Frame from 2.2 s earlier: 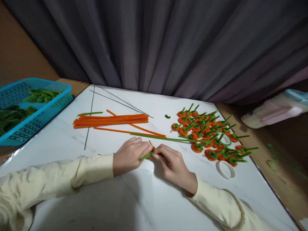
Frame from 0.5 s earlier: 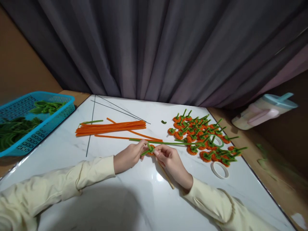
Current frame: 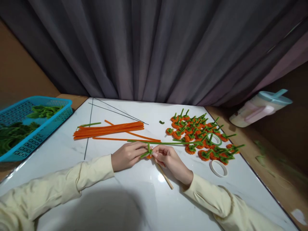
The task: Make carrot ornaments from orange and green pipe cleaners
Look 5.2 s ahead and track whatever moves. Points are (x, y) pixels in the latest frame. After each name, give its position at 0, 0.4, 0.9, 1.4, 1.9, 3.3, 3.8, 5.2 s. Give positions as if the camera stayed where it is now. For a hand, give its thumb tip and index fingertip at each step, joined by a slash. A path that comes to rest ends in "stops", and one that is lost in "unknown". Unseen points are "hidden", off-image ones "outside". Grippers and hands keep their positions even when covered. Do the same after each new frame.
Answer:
orange and green pipe cleaner ornament: (149, 154) (147, 157) (147, 158) (147, 157) (147, 159) (148, 152) (150, 154) (143, 142)
wooden chopsticks: (160, 169) (160, 169) (159, 169) (159, 169) (159, 168) (155, 175) stops
left hand: (145, 154)/(149, 154) (142, 155)/(150, 155) (141, 156)/(151, 156) (142, 157)/(149, 156) (143, 158)/(150, 156) (149, 151)/(148, 150) (149, 154)/(149, 153) (142, 141)/(144, 138)
right hand: (151, 152)/(154, 157) (150, 155)/(153, 159) (150, 156)/(154, 160) (150, 156)/(153, 159) (151, 158)/(154, 160) (152, 149)/(154, 154) (151, 151)/(155, 156) (147, 161)/(153, 161)

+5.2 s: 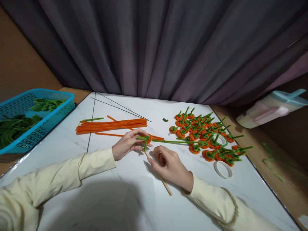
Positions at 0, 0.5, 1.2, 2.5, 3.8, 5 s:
orange and green pipe cleaner ornament: (146, 139) (145, 133) (144, 134) (157, 154) (158, 154) (156, 159)
wooden chopsticks: (158, 173) (157, 159) (155, 158) (166, 190) (167, 181) (162, 168)
left hand: (146, 139)/(147, 135) (145, 135)/(147, 126) (145, 134)/(144, 131) (152, 156)/(155, 153) (152, 150)/(150, 161) (155, 161)/(154, 163)
right hand: (150, 159)/(156, 159) (163, 165)/(159, 158) (161, 162)/(160, 161) (160, 159)/(149, 155) (162, 162)/(156, 149) (157, 161)/(152, 155)

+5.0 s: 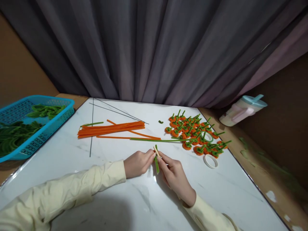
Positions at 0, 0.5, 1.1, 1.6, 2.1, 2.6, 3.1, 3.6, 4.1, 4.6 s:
orange and green pipe cleaner ornament: (155, 156) (153, 149) (153, 141) (153, 143) (152, 143) (153, 144) (153, 140) (153, 140) stops
wooden chopsticks: (161, 162) (167, 172) (158, 145) (157, 144) (156, 145) (156, 144) (159, 142) stops
left hand: (155, 158)/(154, 160) (151, 153)/(153, 151) (149, 145)/(152, 145) (149, 144)/(150, 148) (149, 144)/(150, 147) (149, 145)/(150, 149) (150, 136)/(150, 141) (153, 137)/(158, 136) (152, 137)/(155, 135) (151, 135)/(152, 139)
right hand: (157, 157)/(151, 153) (154, 151)/(147, 155) (156, 146)/(158, 153) (155, 144)/(154, 152) (155, 144)/(150, 146) (158, 146)/(157, 153) (157, 142)/(157, 150) (156, 141)/(152, 143) (156, 143)/(154, 150) (161, 148)/(156, 152)

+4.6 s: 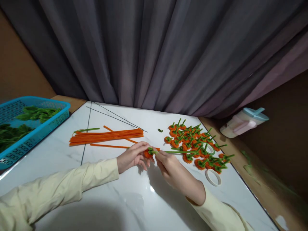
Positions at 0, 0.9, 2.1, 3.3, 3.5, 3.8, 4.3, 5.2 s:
orange and green pipe cleaner ornament: (149, 153) (150, 151) (147, 162) (151, 160) (151, 160) (152, 161) (151, 159) (150, 158)
wooden chopsticks: (158, 153) (158, 155) hidden hidden hidden hidden hidden (159, 167)
left hand: (150, 146)/(151, 149) (153, 151)/(152, 148) (148, 159)/(148, 160) (149, 159)/(151, 160) (148, 161)/(149, 160) (149, 165)/(151, 162) (150, 152)/(145, 161) (148, 157)/(150, 160)
right hand: (160, 161)/(155, 166) (156, 155)/(149, 157) (159, 168)/(149, 164) (159, 167)/(152, 163) (158, 167)/(152, 163) (158, 168)/(151, 164) (160, 166)/(153, 162) (161, 160)/(155, 155)

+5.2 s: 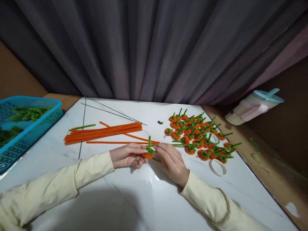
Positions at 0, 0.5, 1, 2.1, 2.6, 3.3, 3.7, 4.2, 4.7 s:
orange and green pipe cleaner ornament: (148, 153) (149, 154) (149, 156) (149, 159) (147, 158) (148, 162) (147, 156) (145, 158) (146, 159)
left hand: (147, 151)/(149, 154) (150, 155)/(152, 149) (151, 157)/(148, 152) (151, 162)/(150, 158) (149, 151)/(145, 158) (144, 161)/(146, 165) (147, 149)/(141, 158) (153, 150)/(141, 156) (146, 153)/(142, 161)
right hand: (160, 154)/(153, 149) (161, 161)/(151, 153) (160, 162)/(151, 155) (163, 160)/(158, 164) (152, 164)/(148, 158) (150, 159)/(155, 165) (156, 153)/(151, 155) (156, 162)/(148, 156) (154, 163)/(148, 159)

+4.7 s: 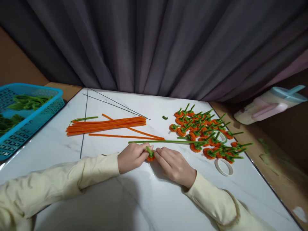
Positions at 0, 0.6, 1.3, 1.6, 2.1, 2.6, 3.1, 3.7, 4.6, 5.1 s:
orange and green pipe cleaner ornament: (150, 155) (152, 153) (152, 146) (153, 144) (151, 145) (152, 144) (154, 149) (153, 147) (153, 156) (152, 156)
left hand: (150, 149)/(146, 157) (151, 149)/(147, 156) (150, 146)/(148, 150) (151, 148)/(150, 149) (152, 152)/(149, 153) (150, 149)/(150, 150) (150, 156)/(152, 157) (151, 156)/(152, 156) (153, 154)/(158, 155) (158, 157)/(154, 154)
right hand: (159, 159)/(152, 155) (157, 156)/(154, 155) (158, 151)/(155, 154) (152, 151)/(154, 163) (154, 153)/(155, 163) (153, 152)/(153, 157) (155, 158)/(152, 169) (153, 155)/(154, 167) (158, 163)/(155, 168) (154, 160)/(155, 170)

